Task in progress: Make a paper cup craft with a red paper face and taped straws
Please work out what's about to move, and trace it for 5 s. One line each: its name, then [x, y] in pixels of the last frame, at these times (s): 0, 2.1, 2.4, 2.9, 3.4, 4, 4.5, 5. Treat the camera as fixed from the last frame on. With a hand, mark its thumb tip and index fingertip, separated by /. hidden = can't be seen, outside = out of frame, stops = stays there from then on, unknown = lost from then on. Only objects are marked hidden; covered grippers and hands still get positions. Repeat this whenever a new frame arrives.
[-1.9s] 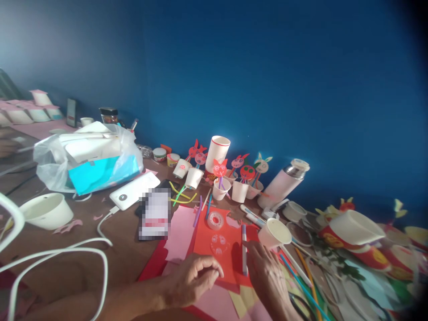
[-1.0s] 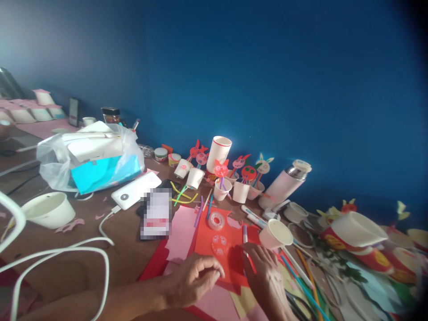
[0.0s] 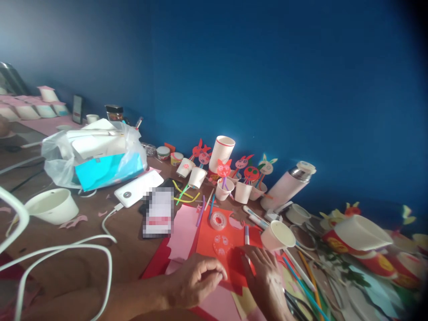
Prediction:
clear tape roll: [218, 221] [218, 221] [218, 221] [218, 221] [218, 221] [246, 247] [237, 256] [237, 255]
left hand: [223, 275]/[226, 287] [222, 291]/[229, 292] [218, 279]/[225, 293] [226, 269]/[232, 283] [238, 264]/[243, 272] [224, 237]/[229, 247] [232, 245]/[232, 256] [232, 246]/[234, 253]
right hand: [248, 256]/[240, 250] [246, 255]/[238, 245] [245, 256]/[239, 248] [223, 233]/[230, 216] [220, 225]/[221, 214] [246, 255]/[256, 234] [236, 266]/[246, 246] [239, 268]/[247, 246]

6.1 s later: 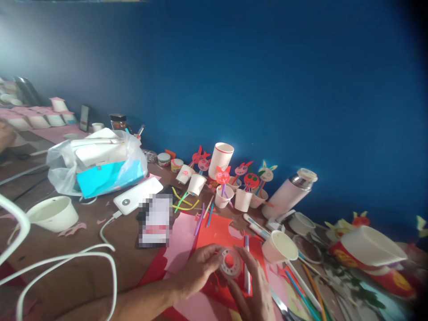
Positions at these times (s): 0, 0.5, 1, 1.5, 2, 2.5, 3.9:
clear tape roll: [229, 262] [225, 254] [221, 246] [221, 244] [229, 257] [228, 258] [203, 255]

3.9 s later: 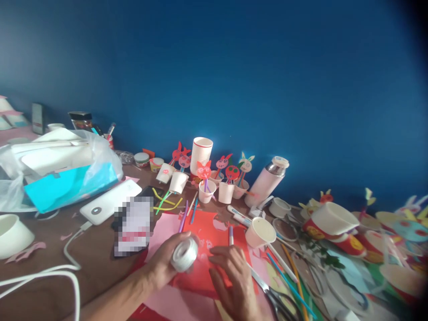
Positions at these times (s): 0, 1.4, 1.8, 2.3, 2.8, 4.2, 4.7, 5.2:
clear tape roll: [185, 254] [190, 256] [192, 258] [193, 260] [191, 260] [190, 264] stops
red paper face cutout: [205, 247] [205, 247] [205, 247] [205, 247] [208, 248] [183, 220] [192, 233] [190, 236]
left hand: [192, 231]/[198, 242] [202, 241]/[201, 246] [198, 247]/[199, 242] [194, 245]/[200, 249] [193, 246]/[199, 245] [178, 216]/[176, 220] [189, 228]/[188, 233] [183, 224]/[187, 226]
right hand: [217, 266]/[210, 259] [207, 257]/[207, 235] [211, 259]/[207, 234] [213, 251]/[216, 231] [209, 258]/[215, 238] unknown

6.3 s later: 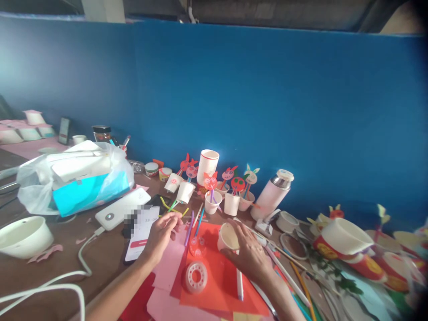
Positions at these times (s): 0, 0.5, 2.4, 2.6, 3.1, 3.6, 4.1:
purple straw: [189, 228] [189, 228] [142, 213] [145, 215] [160, 224] [165, 228] [162, 226]
white straw: [198, 215] [198, 215] [198, 215] [195, 211] [184, 215] [179, 218] [176, 231]
blue straw: [200, 222] [200, 222] hidden [204, 214] [206, 222] stops
left hand: [179, 216]/[180, 217] [170, 211]/[171, 211] [154, 202]/[155, 203] [155, 203]/[158, 203] [170, 211]/[173, 211] [178, 214]/[183, 210] [170, 213]/[174, 210]
right hand: [230, 246]/[229, 220] [197, 237]/[195, 232] [198, 223]/[197, 219] [200, 223]/[199, 221] [188, 231]/[186, 240] [183, 236]/[181, 243] [187, 241]/[180, 239]

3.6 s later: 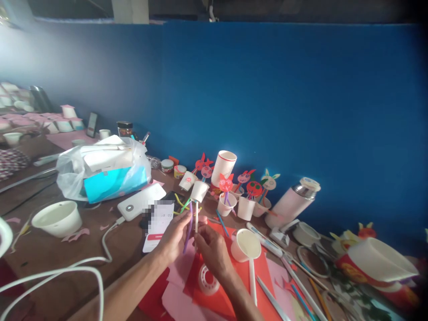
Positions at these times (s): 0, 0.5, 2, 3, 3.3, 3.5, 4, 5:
purple straw: [189, 226] [185, 224] [184, 223] [190, 213] [191, 212] [186, 206] [144, 185] [184, 198]
white straw: [197, 217] [193, 230] [186, 211] [193, 206] [195, 207] [190, 203] [148, 181] [191, 197]
yellow bendy straw: hidden hidden hidden hidden hidden hidden [184, 216] [202, 225]
left hand: [196, 213]/[199, 209] [186, 211]/[190, 208] [189, 208]/[191, 208] [198, 219]/[199, 220] [202, 221]/[201, 224] [197, 214]/[195, 216] [166, 190]/[166, 192] [194, 211]/[194, 215]
right hand: [199, 235]/[196, 242] [202, 240]/[196, 238] [187, 248]/[188, 254] [194, 238]/[190, 242] [198, 237]/[195, 247] [198, 235]/[195, 241] [192, 216]/[190, 219] [218, 223]/[207, 219]

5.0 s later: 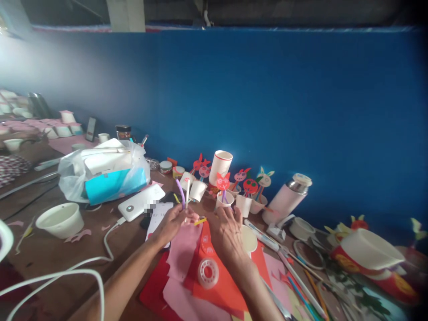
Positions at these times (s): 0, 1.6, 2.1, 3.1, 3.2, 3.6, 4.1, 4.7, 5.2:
purple straw: [182, 196] [182, 201] [181, 203] [179, 204] [179, 204] [179, 208] [181, 211] [201, 288] [203, 307]
white straw: [187, 193] [186, 198] [186, 199] [183, 199] [183, 199] [181, 201] [181, 202] [188, 285] [188, 313]
yellow bendy straw: [199, 221] [191, 201] [192, 201] [189, 202] [189, 202] [188, 203] [187, 201] [195, 276] [191, 302]
left hand: [192, 208]/[192, 213] [195, 210]/[197, 211] [198, 214]/[196, 215] [195, 214]/[196, 216] [195, 214]/[197, 216] [194, 215]/[198, 213] [194, 214]/[198, 210] [215, 240]/[222, 259] [226, 282]/[224, 317]
right hand: [215, 220]/[204, 215] [197, 220]/[190, 230] [196, 221]/[190, 236] [196, 222]/[188, 237] [196, 222]/[189, 236] [196, 224]/[192, 226] [198, 222]/[194, 229] [229, 268]/[227, 273] [228, 283]/[220, 291]

